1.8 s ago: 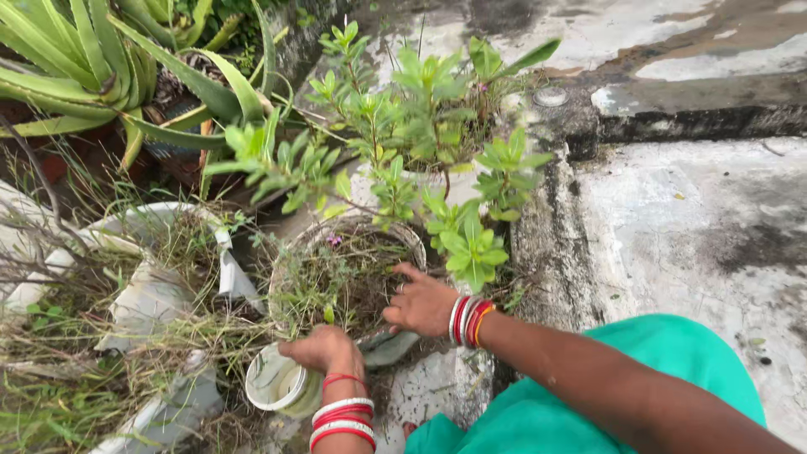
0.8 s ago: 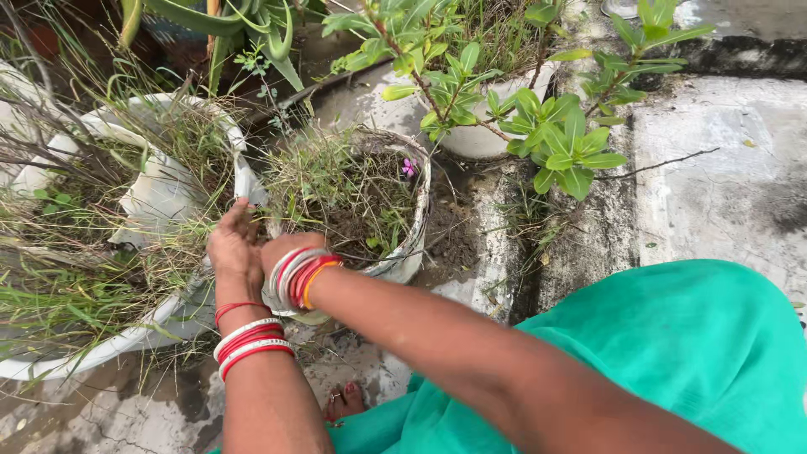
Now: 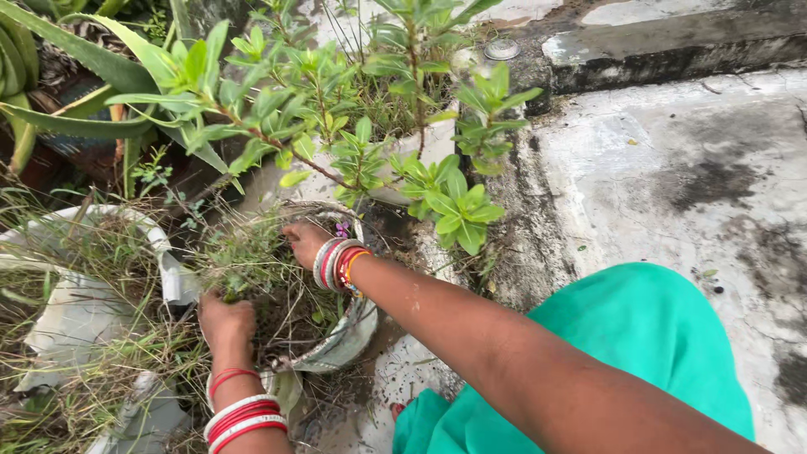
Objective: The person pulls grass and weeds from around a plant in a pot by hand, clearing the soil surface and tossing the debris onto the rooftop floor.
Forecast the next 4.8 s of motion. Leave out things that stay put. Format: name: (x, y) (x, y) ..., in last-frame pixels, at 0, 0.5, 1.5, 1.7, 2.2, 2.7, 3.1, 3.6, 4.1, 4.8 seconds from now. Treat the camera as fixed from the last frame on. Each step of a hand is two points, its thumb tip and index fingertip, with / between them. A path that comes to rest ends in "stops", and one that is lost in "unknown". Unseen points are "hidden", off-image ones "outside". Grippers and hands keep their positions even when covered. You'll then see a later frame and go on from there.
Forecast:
large clump of grass and weeds: (245, 256) (240, 260) (239, 261) (221, 261) (194, 261) (236, 245) (240, 235) (254, 236) (243, 237) (236, 251)
left hand: (240, 302)/(213, 288) (235, 299)/(215, 288) (237, 302)/(233, 294) (213, 300)/(208, 293) (192, 276)/(197, 279) (242, 258)/(230, 266) (242, 264)/(233, 269) (242, 265)/(239, 269) (236, 268)/(235, 278) (229, 285)/(237, 272)
right hand: (296, 243)/(284, 232) (278, 266)/(272, 259) (285, 327)/(286, 320) (285, 321)/(285, 311) (309, 253)/(299, 234) (275, 251)/(279, 234) (265, 244)/(277, 241) (295, 262)/(297, 262) (296, 265)/(288, 261) (302, 258)/(300, 255)

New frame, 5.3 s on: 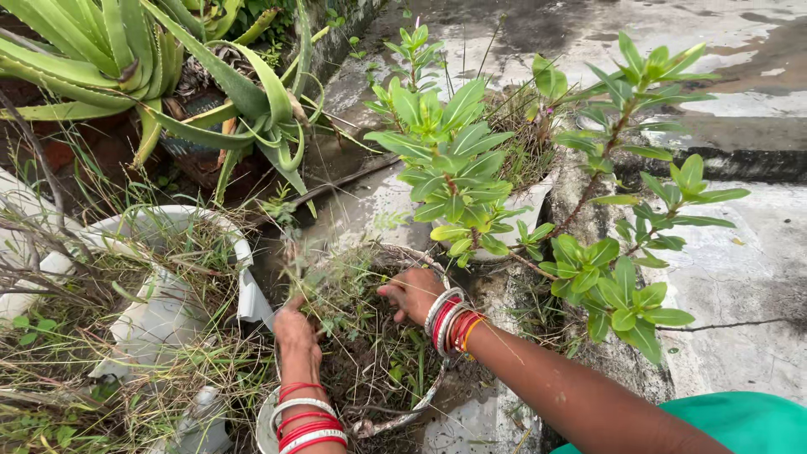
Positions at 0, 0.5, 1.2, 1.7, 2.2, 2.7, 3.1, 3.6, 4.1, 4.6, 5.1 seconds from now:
large clump of grass and weeds: (330, 285) (333, 291) (341, 281) (323, 284) (163, 279) (177, 275) (162, 290) (105, 309) (234, 291) (115, 325) outside
left hand: (291, 300)/(300, 286) (288, 280)/(299, 283) (328, 312)/(326, 296) (299, 303)/(307, 302) (162, 288)/(172, 277) (181, 295)/(193, 277) (148, 306)/(166, 283) (85, 317)/(107, 284) (249, 304)/(267, 297) (121, 332)/(158, 315) outside/(4, 405)
right hand: (380, 289)/(391, 300) (393, 306)/(385, 302) (372, 299)/(370, 302) (384, 282)/(382, 287) (386, 266)/(384, 269) (376, 263)/(376, 268) (394, 271)/(393, 278) (351, 194)/(349, 206) (289, 333)/(311, 307) (354, 381)/(354, 367) (412, 327)/(418, 323)

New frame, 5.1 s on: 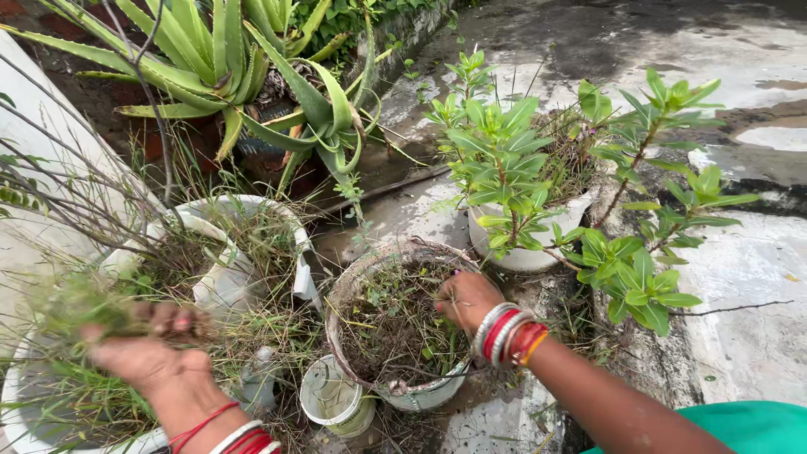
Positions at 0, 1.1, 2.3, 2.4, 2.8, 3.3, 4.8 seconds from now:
small tuft of green grass: hidden (358, 277) (297, 257) (308, 254) (158, 309) outside hidden
left hand: (59, 348)/(127, 321) (359, 298)/(349, 287) (295, 270)/(299, 272) (318, 281)/(294, 277) (189, 313)/(189, 317) outside (416, 300)/(406, 299)
right hand: (436, 307)/(441, 306) (378, 309)/(389, 328) (347, 325)/(348, 325) (336, 328)/(335, 327) (271, 373)/(244, 346) (431, 314)/(420, 292) (406, 294)/(423, 298)

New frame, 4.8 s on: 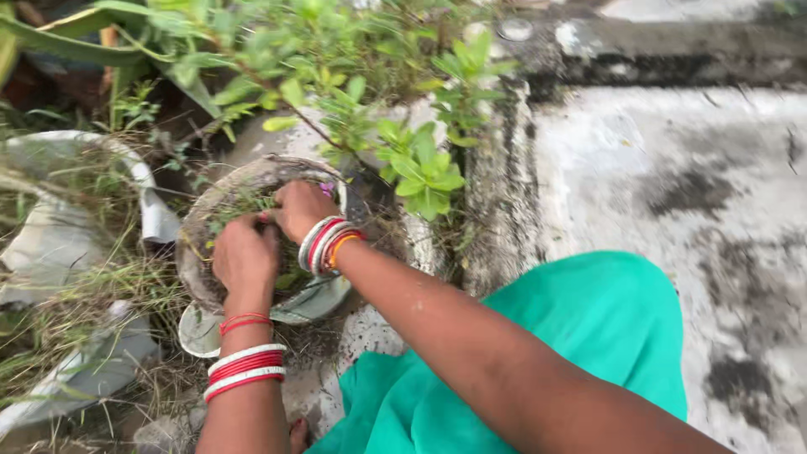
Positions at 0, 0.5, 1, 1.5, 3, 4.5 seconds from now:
left hand: (272, 221)/(264, 222) (269, 247)/(260, 262) (281, 267)/(264, 256) (319, 230)/(316, 222) (244, 244)/(249, 249) (253, 285)/(256, 288)
right hand: (263, 217)/(286, 217) (283, 219)/(287, 216) (278, 157)/(276, 149) (305, 191)/(307, 190) (289, 200)/(298, 204) (296, 219)/(303, 222)

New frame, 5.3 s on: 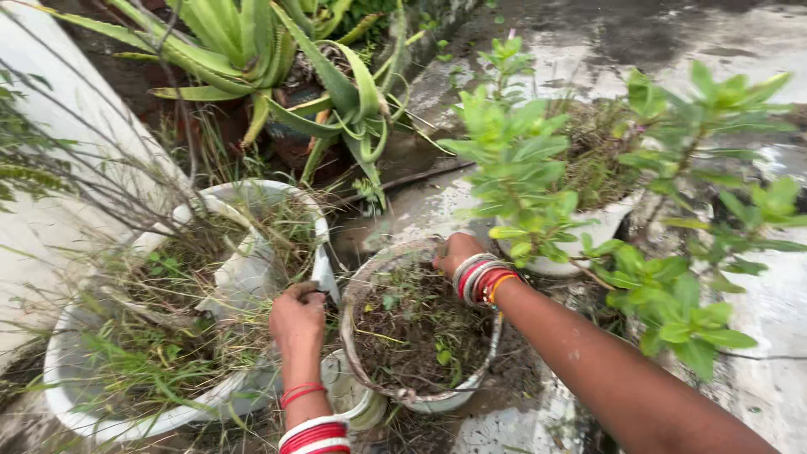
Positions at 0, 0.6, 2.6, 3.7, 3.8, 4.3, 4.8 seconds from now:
small handful of leafy weeds: hidden hidden hidden (372, 283) (371, 284) (353, 274) (287, 242)
left hand: (319, 295)/(316, 288) (349, 290)/(351, 291) (388, 290)/(385, 269) (368, 299)/(366, 301) (368, 300)/(366, 301) (358, 278)/(360, 282) (307, 247)/(317, 261)
right hand: (434, 266)/(444, 262) (373, 262)/(366, 245) (433, 218)/(433, 221) (404, 290)/(401, 280) (406, 291)/(404, 283) (394, 284)/(404, 280) (426, 216)/(427, 229)

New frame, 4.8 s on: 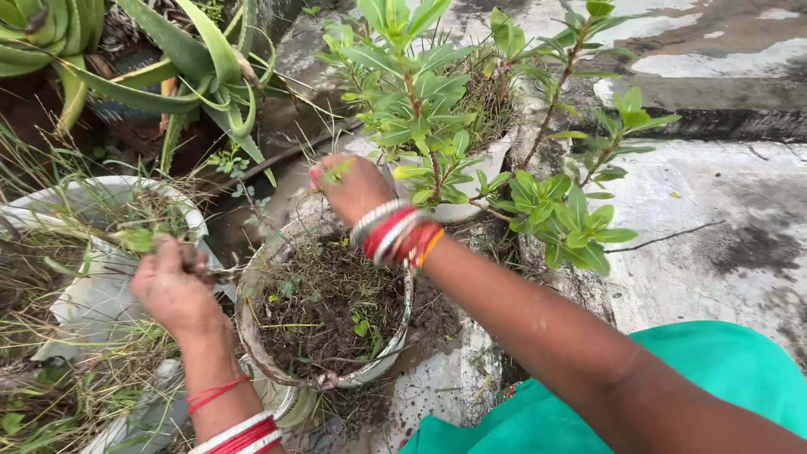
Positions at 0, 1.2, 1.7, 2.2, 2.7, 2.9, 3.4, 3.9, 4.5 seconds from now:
small handful of leafy weeds: (146, 237) (208, 266) hidden hidden hidden hidden hidden hidden hidden
left hand: (177, 239)/(194, 253) (224, 269)/(239, 276) (240, 290)/(234, 303) (251, 297)/(238, 296) (215, 258)/(212, 266) (273, 271)/(271, 274) (193, 241)/(223, 267) (310, 358)/(288, 354) (314, 356)/(312, 344)
right hand: (318, 181)/(323, 195) (322, 214)/(323, 232) (342, 250)/(361, 250) (361, 264)/(364, 260) (359, 256)/(375, 258) (356, 260)/(369, 259) (359, 245)/(376, 259) (356, 307)/(361, 300) (395, 328)/(372, 347)

